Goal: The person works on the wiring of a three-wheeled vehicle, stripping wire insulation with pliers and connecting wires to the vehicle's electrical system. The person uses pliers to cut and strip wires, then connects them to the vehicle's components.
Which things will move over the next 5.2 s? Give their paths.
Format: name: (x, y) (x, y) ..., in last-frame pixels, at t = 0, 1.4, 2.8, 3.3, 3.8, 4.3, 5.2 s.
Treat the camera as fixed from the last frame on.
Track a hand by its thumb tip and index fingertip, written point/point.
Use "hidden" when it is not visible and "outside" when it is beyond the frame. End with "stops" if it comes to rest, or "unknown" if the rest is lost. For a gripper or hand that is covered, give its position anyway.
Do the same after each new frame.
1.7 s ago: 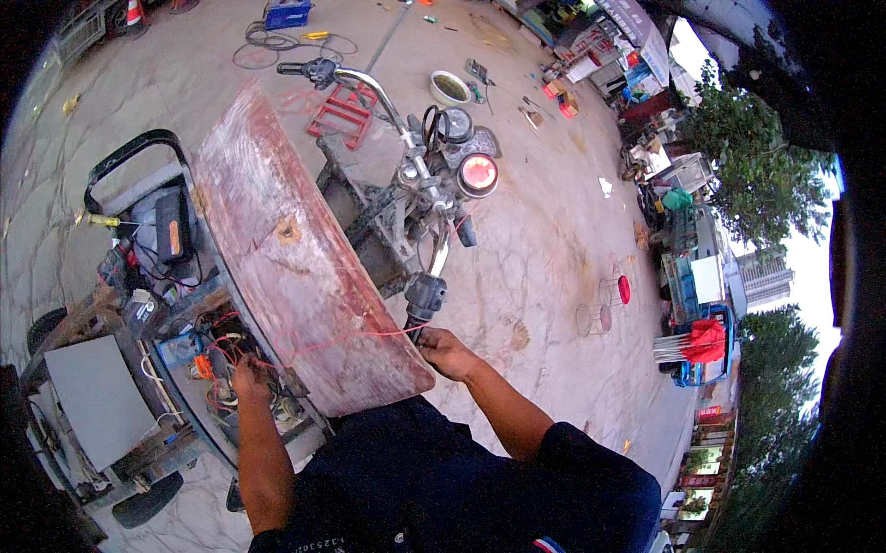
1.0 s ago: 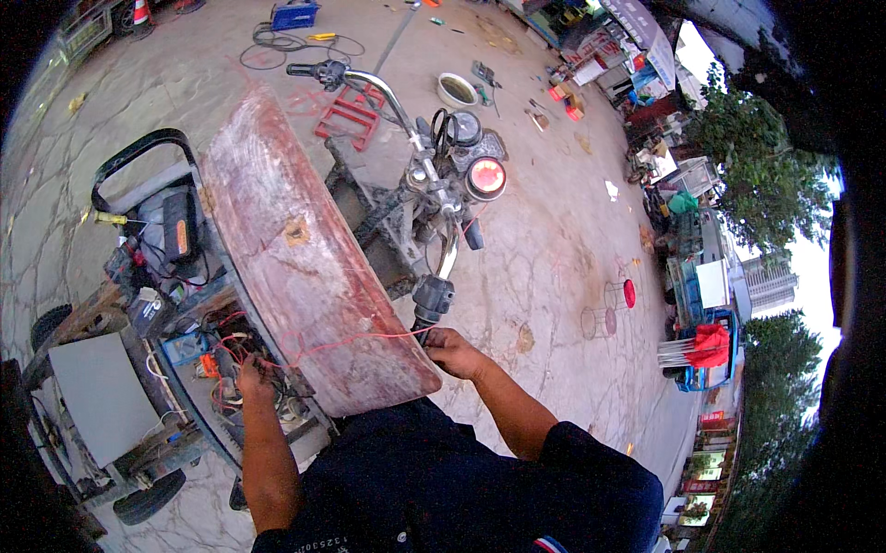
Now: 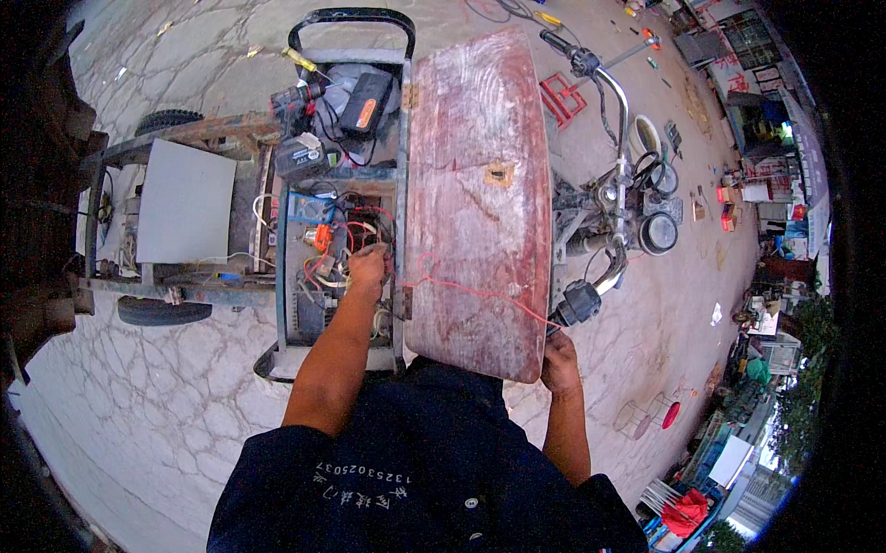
long red wire: (471, 290) (476, 306) (623, 420) (594, 439) (420, 328) (424, 331) (426, 303)
small thin screwdriver: hidden hidden (570, 353) (584, 383) (546, 394) (541, 403) hidden
left hand: (384, 245)/(388, 249) (383, 353)/(378, 349) unknown
right hand: (539, 347)/(535, 324) (517, 334)/(511, 331) (576, 338)/(561, 342) (592, 372)/(581, 359) (554, 378)/(546, 376) (541, 390)/(534, 389) (543, 388)/(537, 389)

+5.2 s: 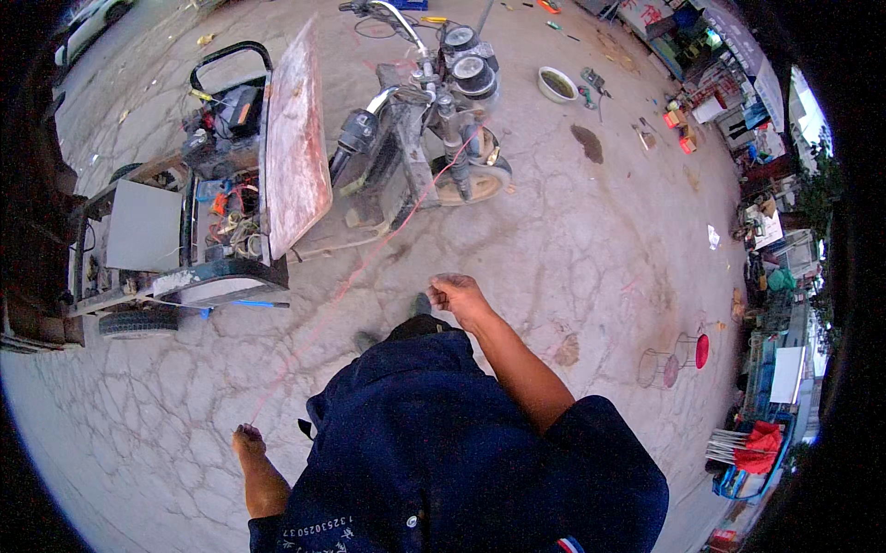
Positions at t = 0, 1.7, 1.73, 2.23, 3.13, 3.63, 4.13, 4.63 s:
long red wire: (353, 274) (353, 298) (356, 298) (365, 285) (388, 262) (420, 227) (475, 219) hidden
left hand: (236, 421)/(241, 423) (244, 417)/(243, 411) (243, 417)/(242, 412) (241, 412)/(241, 408) (238, 482)/(228, 480) (239, 523)/(226, 516) (236, 467)/(232, 466) (344, 363)/(342, 362)
right hand: (435, 279)/(432, 286) (416, 273)/(415, 278) (414, 273)/(414, 279) (424, 275)/(424, 280) (495, 143)/(492, 147) (482, 134)/(479, 139) (510, 127)/(510, 133) (505, 132)/(507, 139)

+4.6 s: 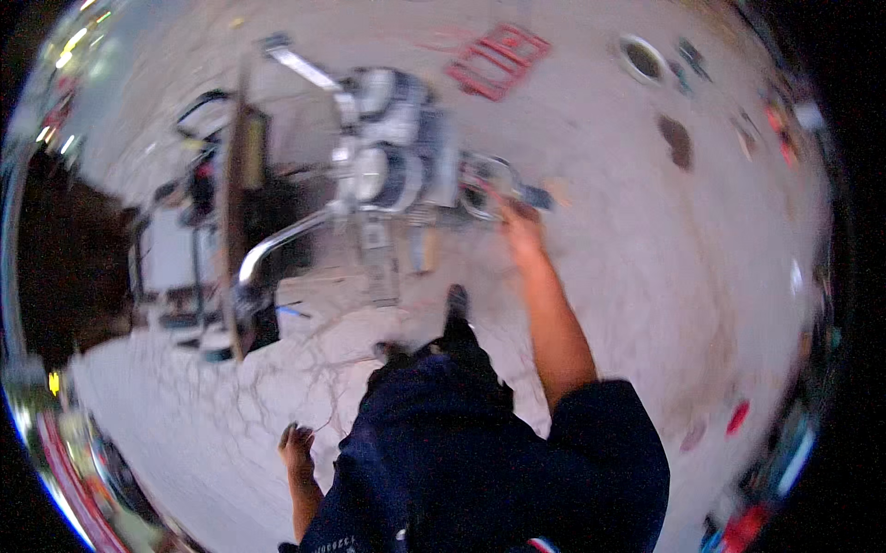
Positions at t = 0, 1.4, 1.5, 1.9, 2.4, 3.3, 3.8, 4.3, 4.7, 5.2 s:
long red wire: hidden (411, 381) (430, 375) (525, 314) (521, 310) (471, 302) (501, 239) (488, 214) (504, 209) (498, 216)
small thin screwdriver: hidden hidden hidden hidden hidden hidden (526, 172) (524, 170) (506, 182) (483, 197)
left hand: (293, 428)/(296, 422) (335, 404)/(340, 408) (343, 406)/(348, 410) (425, 371)/(426, 377) (470, 339)/(471, 340) (438, 327)/(443, 323) (489, 228)/(475, 215) (479, 213)/(471, 208) (470, 181)/(466, 179) (462, 198)/(461, 197)
right hand: (496, 199)/(500, 208) (524, 268)/(528, 271) (528, 263)/(530, 269) (528, 266)/(530, 268) (510, 261)/(506, 255) (500, 203)/(501, 213) (484, 202)/(485, 208) (476, 204)/(476, 212) (488, 188)/(487, 190) (491, 197)/(487, 195)

